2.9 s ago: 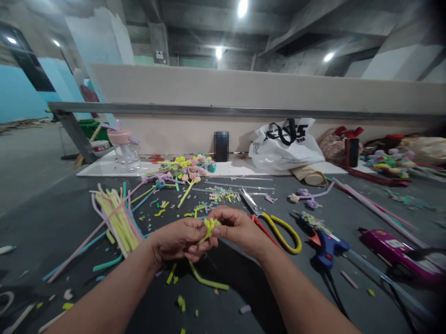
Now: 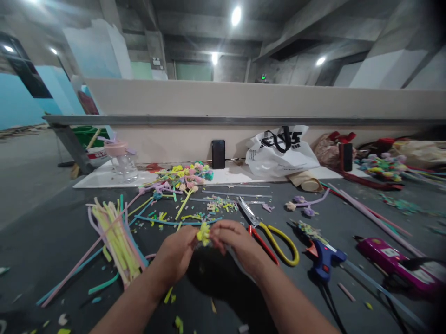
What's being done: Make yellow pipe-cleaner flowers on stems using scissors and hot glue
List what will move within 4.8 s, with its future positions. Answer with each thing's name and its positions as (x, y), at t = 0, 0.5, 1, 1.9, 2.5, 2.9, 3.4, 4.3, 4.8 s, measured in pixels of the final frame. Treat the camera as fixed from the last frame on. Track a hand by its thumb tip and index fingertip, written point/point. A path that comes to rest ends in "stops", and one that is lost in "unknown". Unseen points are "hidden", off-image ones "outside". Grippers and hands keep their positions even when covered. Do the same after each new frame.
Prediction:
yellow pipe-cleaner flower with stem: (203, 234) (199, 253) (197, 258) (196, 266) (200, 276) (194, 277) (191, 272) (197, 229) (199, 230)
left hand: (194, 240)/(201, 245) (198, 260)/(195, 270) (196, 265)/(189, 274) (194, 270)/(189, 283) (199, 280)/(187, 296) (193, 278)/(188, 298) (190, 274)/(179, 290) (188, 235)/(184, 248) (191, 238)/(190, 249)
right hand: (210, 233)/(211, 240) (207, 246)/(203, 250) (205, 252)/(205, 256) (204, 260)/(203, 261) (201, 269)/(205, 271) (200, 266)/(200, 269) (203, 259)/(199, 261) (210, 234)/(209, 236) (209, 234)/(208, 235)

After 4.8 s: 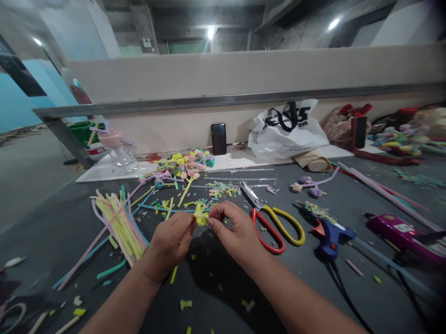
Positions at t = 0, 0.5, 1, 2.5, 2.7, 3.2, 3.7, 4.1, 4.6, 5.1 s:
yellow pipe-cleaner flower with stem: (201, 215) (201, 215) (202, 217) (203, 230) (204, 232) (200, 214) (201, 215) (207, 210) (203, 216) (202, 217)
left hand: (193, 224)/(193, 234) (195, 226)/(195, 236) (198, 226)/(194, 239) (199, 229)/(193, 244) (198, 231)/(192, 246) (192, 222)/(196, 225) (195, 225)/(196, 231) (143, 202)/(138, 187) (207, 220)/(206, 226) (203, 218)/(201, 232)
right hand: (211, 218)/(211, 220) (210, 218)/(210, 222) (212, 220)/(212, 226) (209, 225)/(208, 230) (212, 225)/(212, 231) (207, 219)/(206, 207) (199, 223)/(199, 212) (214, 207)/(212, 202) (208, 221)/(204, 212) (209, 225)/(204, 211)

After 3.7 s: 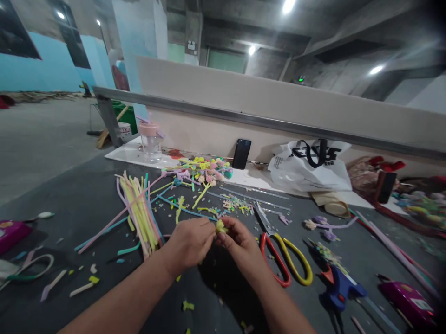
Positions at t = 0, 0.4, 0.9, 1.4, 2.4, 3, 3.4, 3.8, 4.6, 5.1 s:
yellow pipe-cleaner flower with stem: (220, 226) (228, 223) (222, 227) (223, 229) (226, 235) (226, 233) (207, 209) (166, 185) (167, 188) (176, 192)
left hand: (212, 233)/(210, 239) (180, 201)/(180, 186) (227, 233)/(222, 238) (224, 230)/(218, 243) (227, 237)/(214, 249) (226, 236)/(219, 250) (207, 213)/(204, 224) (171, 187)/(173, 194) (172, 188)/(175, 197) (183, 197)/(182, 202)
right hand: (220, 234)/(219, 223) (236, 223)/(233, 217) (226, 234)/(223, 224) (228, 238)/(226, 223) (233, 234)/(228, 237) (232, 230)/(230, 236) (244, 219)/(242, 217) (235, 222)/(237, 223) (178, 268)/(174, 275) (255, 247)/(248, 247)

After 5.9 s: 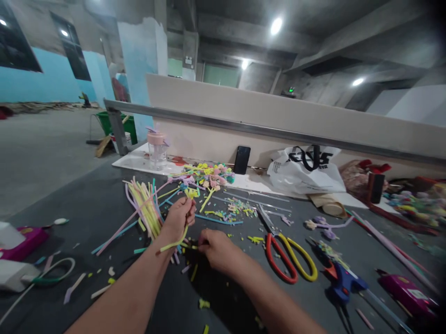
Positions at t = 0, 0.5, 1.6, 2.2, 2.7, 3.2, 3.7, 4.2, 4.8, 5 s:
yellow pipe-cleaner flower with stem: (191, 195) (207, 203) (218, 214) (220, 217) (216, 215) (219, 221) (217, 216) stops
short yellow pipe-cleaner piece: (193, 247) (213, 212) hidden hidden hidden hidden hidden hidden hidden hidden
left hand: (196, 199)/(195, 205) (209, 208)/(208, 215) (219, 219)/(212, 229) (221, 219)/(216, 229) (217, 219)/(214, 229) (220, 228)/(211, 235) (217, 219)/(214, 228) (219, 222)/(215, 231) (215, 224)/(213, 230) (217, 224)/(218, 231)
right hand: (204, 246)/(198, 247) (214, 225)/(212, 221) (220, 220)/(220, 211) (225, 214)/(222, 211) (223, 218)/(219, 217) (226, 223)/(222, 226) (225, 221)/(225, 219) (223, 218)/(226, 222) (224, 224)/(226, 216) (223, 223)/(224, 218)

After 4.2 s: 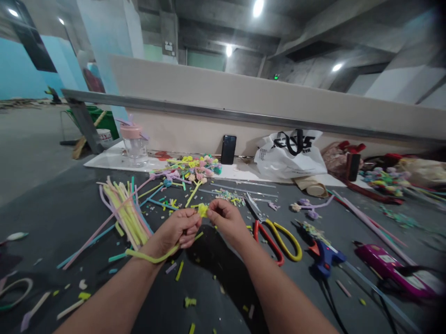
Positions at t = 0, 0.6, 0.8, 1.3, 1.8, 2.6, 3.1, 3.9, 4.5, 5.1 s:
yellow pipe-cleaner flower with stem: (202, 211) (199, 209) (202, 210) (202, 209) (210, 216) (208, 220) (208, 211) (211, 219) (195, 207) (172, 191)
left hand: (202, 215)/(198, 225) (197, 218)/(194, 225) (199, 218)/(200, 226) (203, 212)/(207, 221) (207, 222)/(201, 231) (201, 223)/(195, 232) (204, 218)/(204, 217) (212, 222)/(210, 234) (196, 212)/(193, 223) (172, 195)/(169, 205)
right hand: (206, 211)/(210, 214) (206, 217)/(208, 209) (205, 216)/(207, 211) (208, 213)/(208, 209) (214, 208)/(209, 209) (209, 209)/(208, 213) (208, 218)/(205, 203) (213, 226)/(206, 210) (220, 204)/(217, 193) (212, 202)/(212, 205)

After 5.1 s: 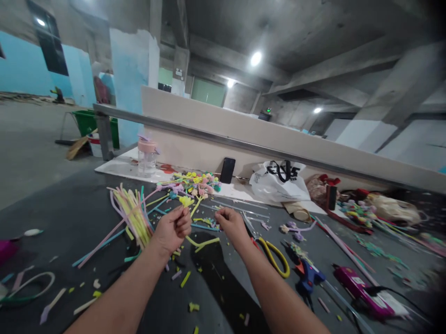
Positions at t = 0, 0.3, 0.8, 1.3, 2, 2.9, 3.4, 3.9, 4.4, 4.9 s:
yellow pipe-cleaner flower with stem: (186, 203) (183, 200) (195, 208) (204, 216) (211, 224) (216, 230) (205, 221) (202, 218) stops
blue hot glue gun: (309, 274) (309, 274) (309, 274) (309, 274) (309, 274) (309, 274) (309, 274) (309, 274) (307, 270) (306, 255)
short yellow pipe-cleaner piece: hidden hidden (202, 240) (213, 232) (219, 228) hidden hidden hidden hidden hidden
left hand: (186, 207)/(183, 215) (183, 206)/(181, 214) (193, 213)/(190, 221) (202, 220)/(199, 229) (210, 227)/(209, 237) (216, 233)/(211, 243) (205, 227)/(201, 237) (202, 225)/(198, 235) (204, 228)/(198, 238) (203, 222)/(200, 232)
right hand: (215, 217)/(215, 219) (205, 245)/(199, 244) (209, 242)/(204, 243) (218, 234)/(217, 233) (220, 233)/(221, 228) (217, 237)/(222, 221) (220, 243)/(215, 233) (276, 257)/(277, 267) (306, 277)/(310, 277) (304, 262)/(297, 247)

